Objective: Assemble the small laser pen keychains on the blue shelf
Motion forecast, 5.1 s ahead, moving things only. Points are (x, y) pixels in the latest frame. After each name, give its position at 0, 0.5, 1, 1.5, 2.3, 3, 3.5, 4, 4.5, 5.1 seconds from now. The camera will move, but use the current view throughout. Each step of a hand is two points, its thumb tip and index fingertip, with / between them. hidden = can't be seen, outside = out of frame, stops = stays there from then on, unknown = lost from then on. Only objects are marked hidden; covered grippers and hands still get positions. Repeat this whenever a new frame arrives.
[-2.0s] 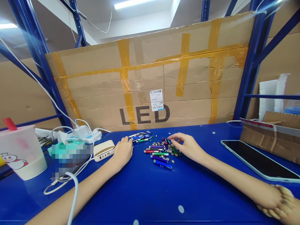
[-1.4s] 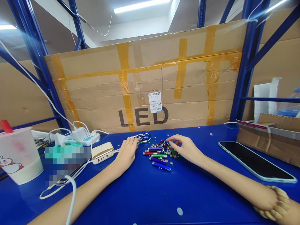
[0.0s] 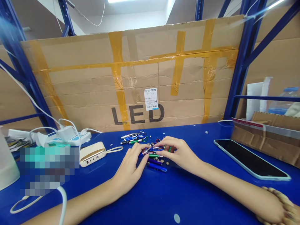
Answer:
blue laser pen: hidden (143, 151) (142, 155) (141, 160) (142, 161) (143, 160) (143, 160) (141, 159) (142, 160) (143, 162)
left hand: (148, 154)/(151, 148) (145, 152)/(150, 146) (148, 153)/(150, 147) (149, 155)/(150, 159) (150, 156)/(150, 152) (151, 156)/(150, 162) (150, 157)/(151, 154) (148, 155)/(150, 153) (151, 157)/(150, 149) (150, 158)/(149, 159)
right hand: (156, 152)/(153, 148) (157, 145)/(159, 154) (158, 142)/(164, 154) (155, 151)/(151, 150) (154, 155)/(154, 157) (154, 156)/(155, 155) (156, 156)/(156, 156) (153, 157)/(155, 156) (154, 154)/(153, 152) (155, 156)/(151, 151)

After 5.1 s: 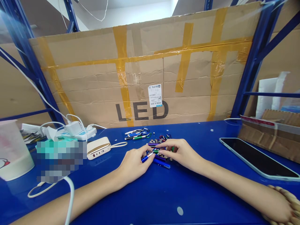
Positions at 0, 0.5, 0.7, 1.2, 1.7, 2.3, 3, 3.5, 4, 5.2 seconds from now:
left hand: (154, 153)/(153, 154) (152, 150)/(152, 152) (153, 151)/(155, 149) (152, 151)/(152, 156) (154, 154)/(154, 161) (154, 153)/(153, 159) (154, 153)/(154, 160) (153, 151)/(153, 159) (154, 152)/(155, 160) (155, 154)/(156, 154)
right hand: (159, 151)/(155, 147) (158, 153)/(153, 145) (159, 154)/(151, 145) (158, 157)/(149, 148) (158, 160)/(160, 159) (158, 159)/(160, 159) (158, 159)/(160, 161) (157, 156)/(152, 152) (158, 156)/(158, 159) (160, 145)/(158, 150)

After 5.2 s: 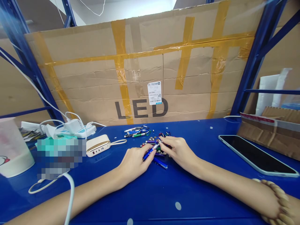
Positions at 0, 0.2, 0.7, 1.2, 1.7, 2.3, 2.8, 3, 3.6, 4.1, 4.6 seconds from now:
blue laser pen: (149, 153) (149, 153) (151, 156) (151, 160) (151, 161) (154, 157) (150, 149) (150, 149) (145, 145) hidden hidden
left hand: (154, 151)/(155, 151) (155, 151)/(155, 153) (156, 154)/(154, 155) (156, 158)/(154, 158) (156, 160)/(154, 160) (158, 160)/(158, 154) (153, 149)/(151, 146) (153, 150)/(152, 147) (151, 142)/(150, 152) (150, 145)/(150, 146) (151, 145)/(155, 147)
right hand: (159, 142)/(157, 147) (160, 143)/(158, 146) (162, 137)/(160, 138) (170, 138)/(161, 135) (162, 143)/(156, 139) (159, 141)/(156, 145) (156, 146)/(156, 148) (156, 143)/(155, 145) (161, 137)/(160, 138) (160, 137)/(159, 139) (164, 136)/(163, 137)

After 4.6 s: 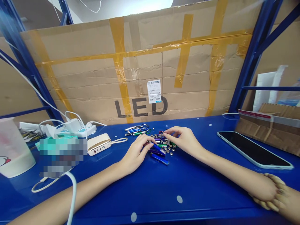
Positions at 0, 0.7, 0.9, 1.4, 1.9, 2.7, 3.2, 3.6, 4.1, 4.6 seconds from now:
left hand: (152, 142)/(156, 144) (160, 160)/(160, 156) (158, 159)/(160, 155) (138, 138)/(141, 134) (141, 135)/(141, 136) (159, 130)/(157, 129) (146, 130)/(144, 127) (141, 135)/(136, 131) (145, 144)/(146, 139) (158, 149)/(158, 147)
right hand: (165, 134)/(163, 135) (168, 132)/(166, 132) (167, 133)/(165, 130) (172, 128)/(169, 127) (179, 127)/(173, 125) (186, 123)/(180, 122) (186, 125)/(180, 125) (183, 130)/(177, 130) (182, 136)/(176, 133) (182, 141)/(176, 141)

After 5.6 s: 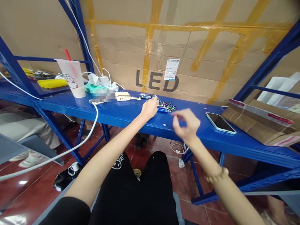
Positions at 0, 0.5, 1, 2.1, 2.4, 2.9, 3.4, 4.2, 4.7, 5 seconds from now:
left hand: (158, 101)/(159, 101) (158, 101)/(158, 100) (157, 102)/(157, 100) (158, 101)/(160, 100) (158, 101)/(158, 99) (161, 103)/(162, 101) (158, 102)/(157, 104) (158, 100)/(158, 102) (160, 102)/(162, 103) (160, 103)/(162, 106)
right hand: (171, 118)/(167, 118) (150, 157)/(150, 153) (143, 152)/(143, 146) (161, 100)/(159, 101) (159, 105)/(159, 103) (167, 98)/(164, 103) (161, 104)/(160, 103) (161, 103)/(161, 107) (164, 100)/(163, 104) (164, 101)/(163, 104)

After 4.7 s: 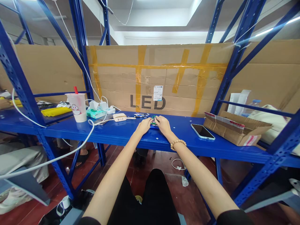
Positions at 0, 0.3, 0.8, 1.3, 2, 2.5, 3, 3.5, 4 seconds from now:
green laser pen part: (154, 118) (154, 118) (163, 118) hidden hidden hidden hidden hidden hidden
right hand: (155, 118)/(154, 121) (155, 118)/(154, 121) (162, 119)/(164, 120) (155, 118)/(156, 120) (155, 118)/(155, 121) (155, 119)/(155, 120) (154, 118)/(155, 123) (152, 119)/(153, 125) (151, 119)/(153, 125)

